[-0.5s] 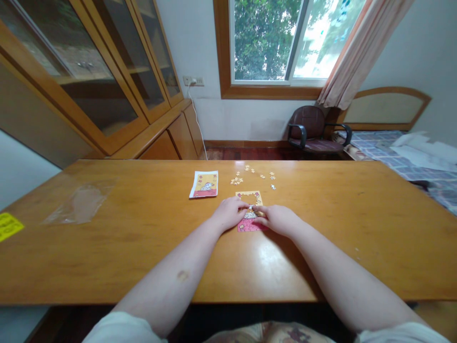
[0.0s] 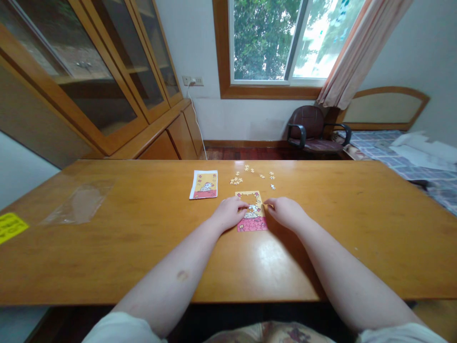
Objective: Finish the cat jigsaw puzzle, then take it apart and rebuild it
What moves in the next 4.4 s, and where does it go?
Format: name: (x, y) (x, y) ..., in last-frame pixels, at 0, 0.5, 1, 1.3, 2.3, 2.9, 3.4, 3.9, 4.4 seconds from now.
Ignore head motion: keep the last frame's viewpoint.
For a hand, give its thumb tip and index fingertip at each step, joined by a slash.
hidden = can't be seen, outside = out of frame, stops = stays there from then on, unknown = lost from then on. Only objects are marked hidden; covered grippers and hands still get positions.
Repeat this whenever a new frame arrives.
white and yellow puzzle piece: (272, 187) (272, 187) (272, 187) (272, 187) (272, 195) (280, 199) (279, 201) (274, 205) (253, 217)
right hand: (269, 206)/(265, 204) (261, 211)/(258, 207) (258, 213)/(254, 208) (258, 212)/(254, 207) (282, 199)/(270, 196) (282, 201)/(282, 201) (287, 205)/(280, 203) (277, 208)/(277, 205) (254, 218)/(254, 219)

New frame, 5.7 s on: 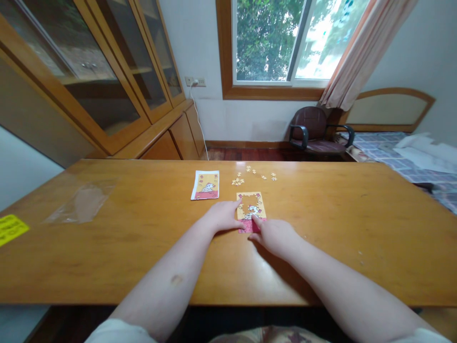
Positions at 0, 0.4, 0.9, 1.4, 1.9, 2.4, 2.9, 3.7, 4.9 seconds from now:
yellow puzzle piece: (273, 178) (273, 178) (273, 178) (273, 178) (273, 178) (273, 178) (273, 178) (271, 196) (261, 210)
left hand: (246, 228)/(243, 200) (246, 229)/(244, 200) (247, 229)/(243, 200) (249, 229)/(243, 199) (249, 229)/(243, 199) (247, 229)/(244, 200) (243, 207)/(241, 195) (243, 207)/(242, 196) (247, 218)/(243, 197)
right hand: (250, 236)/(253, 216) (247, 234)/(252, 214) (246, 232)/(252, 214) (244, 227)/(252, 217) (249, 222)/(252, 214) (254, 209)/(258, 209) (274, 192)/(277, 187) (273, 196)/(270, 197) (263, 210)/(265, 208)

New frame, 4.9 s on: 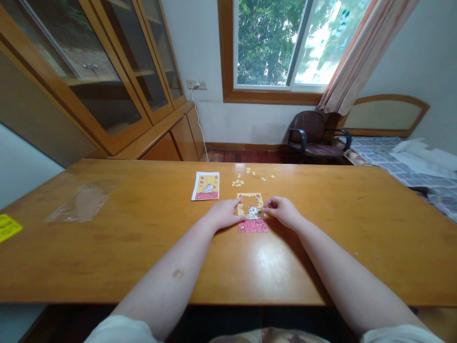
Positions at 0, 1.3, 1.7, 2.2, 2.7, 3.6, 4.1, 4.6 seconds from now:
yellow puzzle piece: (261, 211) (250, 216) (247, 215) (246, 213) (245, 213) hidden hidden hidden
left hand: (246, 219)/(243, 199) (249, 225)/(242, 201) (248, 225)/(243, 199) (247, 223)/(244, 199) (243, 217)/(246, 216) (240, 206)/(243, 205) stops
right hand: (262, 211)/(264, 210) (247, 228)/(251, 218) (241, 228)/(249, 220) (241, 228)/(247, 216) (242, 227)/(246, 216) (274, 195)/(275, 194) (263, 187)/(264, 180) (267, 188)/(268, 185)

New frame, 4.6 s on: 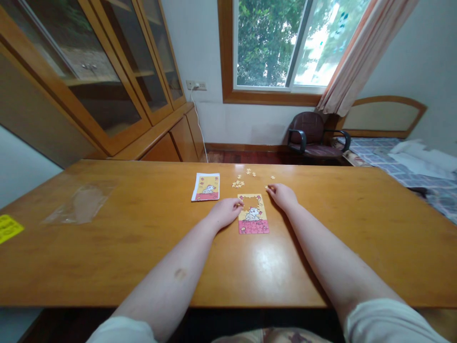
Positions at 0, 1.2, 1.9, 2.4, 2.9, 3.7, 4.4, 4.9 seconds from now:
yellow puzzle piece: (268, 188) (266, 197) (251, 210) (249, 216) (247, 213) (247, 211) (247, 210) hidden
left hand: (242, 208)/(244, 207) (241, 205)/(242, 203) (247, 222)/(243, 201) (249, 222)/(242, 201) (247, 221)/(243, 200) (246, 221)/(243, 199) (241, 213)/(244, 211) (239, 211)/(243, 211)
right hand: (268, 189)/(269, 186) (266, 198)/(267, 198) (253, 213)/(253, 212) (249, 227)/(252, 220) (242, 226)/(248, 216) (244, 222)/(247, 213) (248, 216)/(249, 211) (269, 196)/(268, 195)

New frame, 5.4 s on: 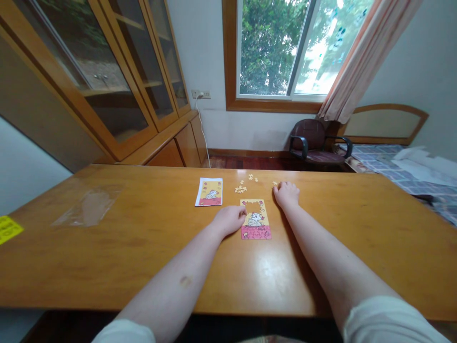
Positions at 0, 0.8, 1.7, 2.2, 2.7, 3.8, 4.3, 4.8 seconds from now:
yellow puzzle piece: (275, 183) (273, 203) (271, 218) (260, 221) (261, 223) (259, 211) stops
left hand: (243, 217)/(246, 216) (245, 216)/(246, 216) (244, 217)/(246, 217) (244, 217)/(246, 216) (245, 217)/(246, 217) (245, 217)/(246, 217) (244, 217)/(246, 216) (243, 214)/(245, 205)
right hand: (275, 186)/(280, 187) (280, 206)/(273, 205) (273, 216)/(275, 215) (262, 221)/(262, 219) (266, 232)/(262, 226) (260, 222)/(260, 211) stops

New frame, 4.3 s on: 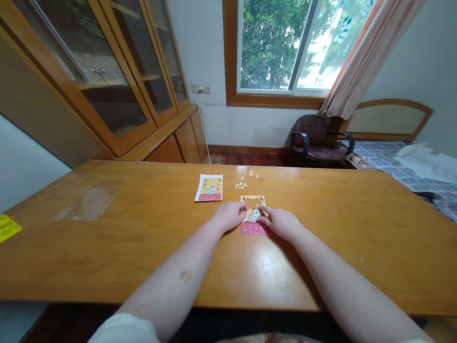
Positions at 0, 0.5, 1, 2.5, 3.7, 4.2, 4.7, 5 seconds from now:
bunch of loose yellow puzzle pieces: (246, 180) (246, 180) (246, 180) (246, 180) (257, 188) stops
left hand: (245, 213)/(247, 212) (243, 210)/(246, 201) (244, 210)/(245, 204) (238, 197)/(237, 201) (239, 197)/(239, 202) (259, 226)/(258, 202) (242, 201)/(237, 189) (239, 200)/(232, 188)
right hand: (259, 218)/(259, 209) (261, 216)/(259, 207) (261, 215)/(259, 208) (260, 187)/(262, 185) (264, 183)/(258, 179) (268, 191)/(263, 187) (265, 192)/(262, 191) (263, 192)/(261, 191)

